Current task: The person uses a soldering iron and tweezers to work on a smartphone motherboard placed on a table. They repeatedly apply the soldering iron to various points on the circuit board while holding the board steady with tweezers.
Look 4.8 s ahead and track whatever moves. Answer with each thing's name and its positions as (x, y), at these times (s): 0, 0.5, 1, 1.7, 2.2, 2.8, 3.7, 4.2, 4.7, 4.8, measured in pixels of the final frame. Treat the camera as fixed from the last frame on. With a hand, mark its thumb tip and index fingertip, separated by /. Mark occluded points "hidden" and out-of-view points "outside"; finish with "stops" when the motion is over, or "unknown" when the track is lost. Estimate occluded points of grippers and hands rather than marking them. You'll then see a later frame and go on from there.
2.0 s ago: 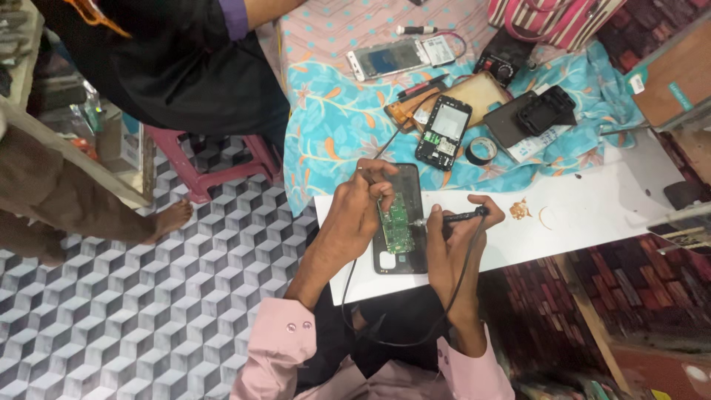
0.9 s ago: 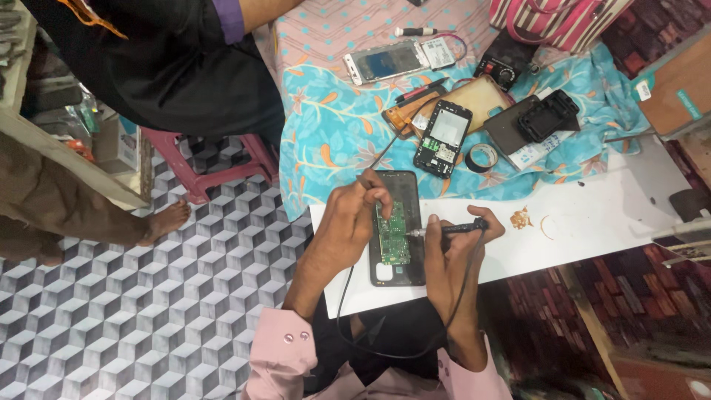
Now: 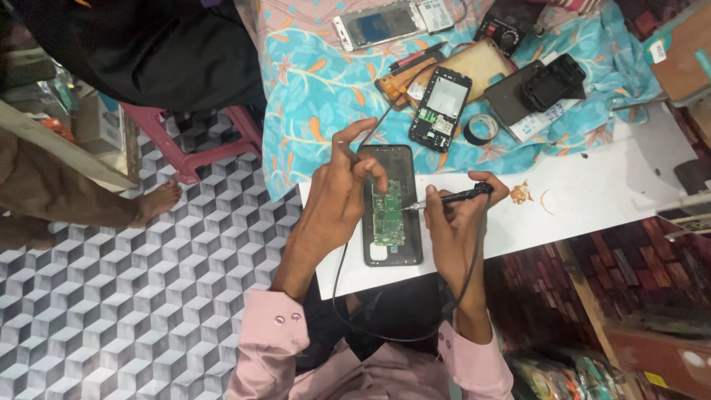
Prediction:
left hand: (370, 154)/(373, 122) (368, 163)/(377, 152) (372, 174)/(367, 174) (374, 169)/(364, 168) (369, 163)/(366, 174) (364, 163)/(360, 164) (364, 161)/(371, 156) (364, 164)/(370, 162) stops
right hand: (426, 189)/(430, 217) (432, 189)/(463, 181) (431, 192)/(458, 192) (432, 195)/(440, 209) (435, 194)/(470, 183) (429, 194)/(432, 205) (424, 195)/(429, 208) (427, 191)/(454, 189) (415, 187)/(416, 224) (413, 189)/(413, 224)

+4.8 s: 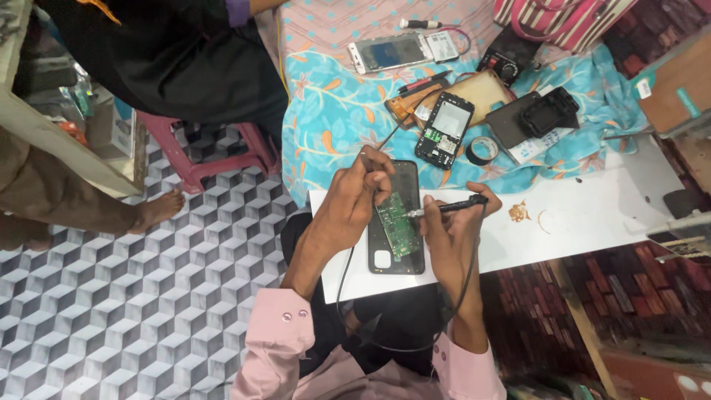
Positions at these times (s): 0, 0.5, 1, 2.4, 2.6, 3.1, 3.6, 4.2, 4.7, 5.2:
right hand: (423, 200)/(421, 233) (420, 204)/(422, 221) (426, 203)/(430, 218) (424, 201)/(423, 212) (424, 199)/(422, 220) (425, 207)/(423, 229) (420, 200)/(419, 223) (427, 203)/(445, 197) (428, 203)/(454, 193) (430, 206)/(431, 223)

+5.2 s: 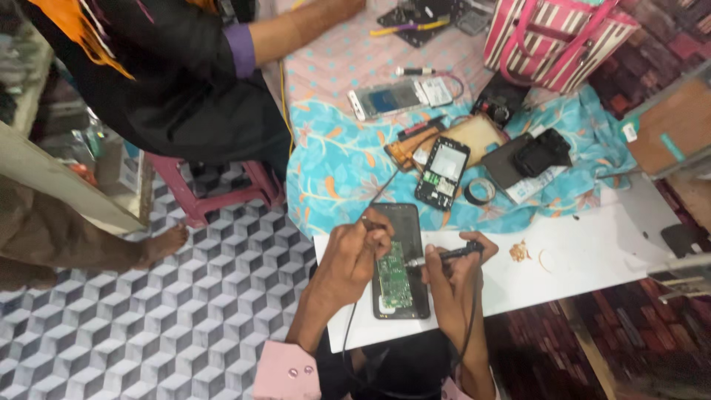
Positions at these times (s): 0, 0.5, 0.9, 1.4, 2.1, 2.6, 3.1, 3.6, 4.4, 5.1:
left hand: (378, 226)/(384, 235) (383, 231)/(384, 241) (378, 223)/(386, 229) (381, 222)/(392, 229) (387, 228)/(385, 195) (386, 225)/(391, 210) (384, 222)/(389, 216) (384, 223)/(377, 190) (393, 231)/(392, 199) (389, 232)/(385, 218)
right hand: (429, 251)/(431, 267) (427, 250)/(426, 273) (431, 250)/(439, 259) (432, 248)/(434, 266) (430, 251)/(436, 266) (432, 250)/(455, 248) (428, 255)/(446, 250) (433, 256)/(462, 249) (429, 252)/(458, 248) (435, 256)/(466, 258)

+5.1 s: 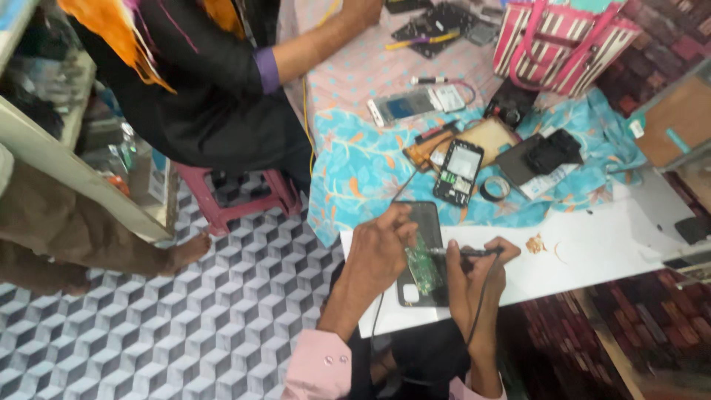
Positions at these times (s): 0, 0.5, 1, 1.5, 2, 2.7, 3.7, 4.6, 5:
metal tweezers: (400, 227) (399, 228) (397, 224) (397, 227) (396, 222) (392, 222) (388, 224) (385, 213) (387, 215)
left hand: (408, 225)/(405, 210) (400, 231)/(406, 211) (401, 228)/(399, 196) (401, 224)/(396, 195) (402, 218)/(396, 189) (399, 220)/(393, 194) (393, 222)/(388, 189) (392, 208)/(387, 195) (393, 210)/(389, 197)
right hand: (453, 247)/(482, 248) (451, 246)/(477, 246) (454, 246)/(486, 244) (447, 245)/(481, 247) (450, 245)/(485, 248) (454, 234)/(471, 234) (451, 240)/(452, 258) (451, 243)/(482, 240) (449, 246)/(481, 251)

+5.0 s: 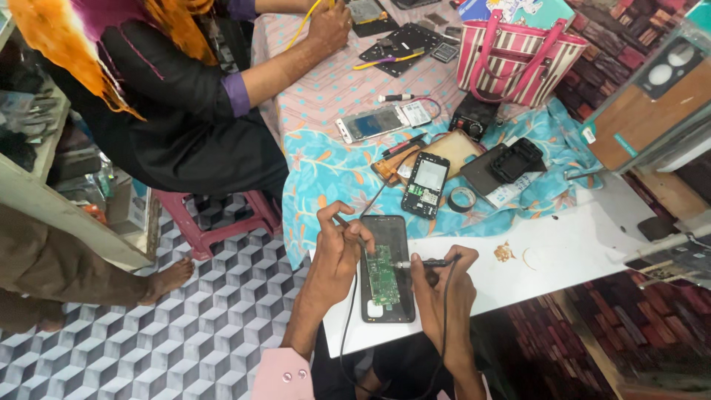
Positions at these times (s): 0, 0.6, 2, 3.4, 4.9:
black soldering iron: (429, 263) (438, 251) (434, 254) (428, 254) (424, 253)
right hand: (415, 258)/(446, 262) (418, 250)/(419, 270) (418, 253)/(447, 242) (411, 250)/(425, 249) (405, 249)/(404, 272)

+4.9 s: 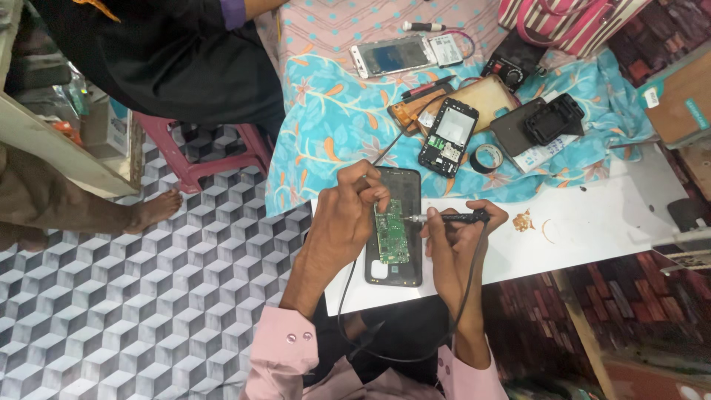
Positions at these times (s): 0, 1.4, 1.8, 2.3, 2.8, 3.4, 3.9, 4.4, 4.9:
black soldering iron: (449, 218) (450, 206) (447, 208) (451, 209) (446, 206) stops
left hand: (379, 184)/(368, 169) (365, 192)/(366, 175) (365, 177)/(362, 171) (365, 187)/(370, 170) (368, 185)/(370, 170) (371, 184)/(371, 168) (372, 186)/(371, 172) (376, 179)/(374, 164) (372, 179)/(379, 156)
right hand: (428, 212)/(422, 236) (432, 204)/(464, 199) (433, 203)/(468, 199) (430, 202)/(455, 199) (429, 202)/(452, 198) (433, 199)/(464, 194) stops

